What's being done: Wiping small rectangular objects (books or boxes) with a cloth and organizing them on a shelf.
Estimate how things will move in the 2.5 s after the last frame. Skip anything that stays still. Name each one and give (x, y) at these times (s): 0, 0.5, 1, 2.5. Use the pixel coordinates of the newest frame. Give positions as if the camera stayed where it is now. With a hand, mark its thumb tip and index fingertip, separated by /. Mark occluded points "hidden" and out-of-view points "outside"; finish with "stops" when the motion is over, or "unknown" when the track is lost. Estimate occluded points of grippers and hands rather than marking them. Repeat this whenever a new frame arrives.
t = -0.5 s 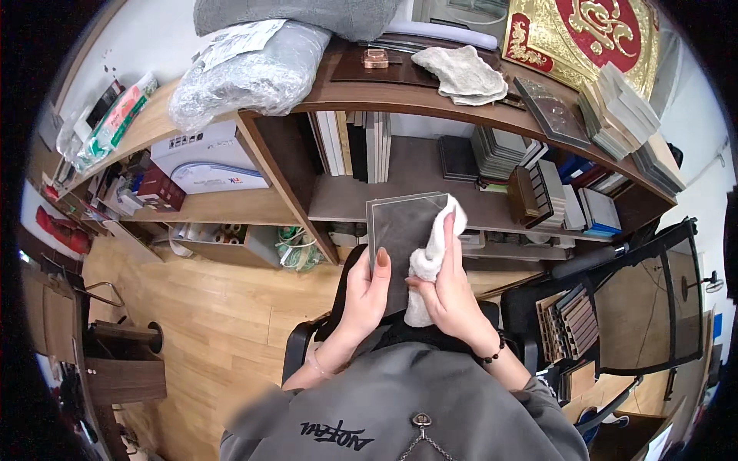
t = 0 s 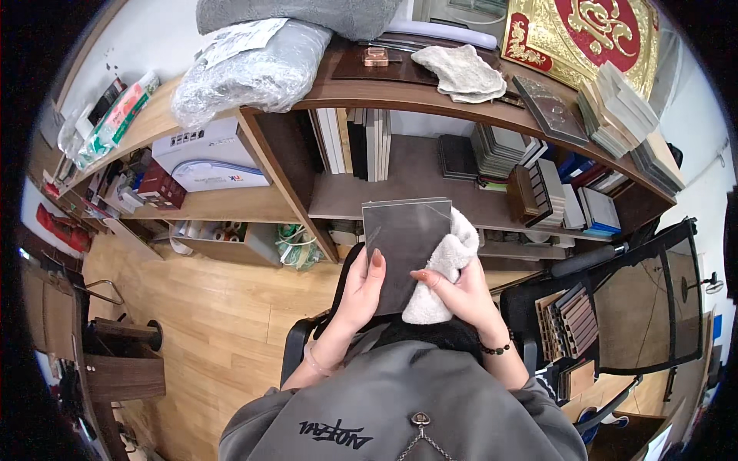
grey and white rectangular sample board: (406, 251) (423, 270) (404, 271) (395, 261)
white wiping cloth: (447, 265) (459, 299) (431, 236) (513, 221)
left hand: (377, 255)/(389, 244) (411, 283)/(408, 268) (407, 276)/(402, 263) (372, 274)/(386, 246)
right hand: (426, 264)/(424, 246) (468, 230)/(441, 231) (432, 268)/(433, 224) (498, 222)/(504, 191)

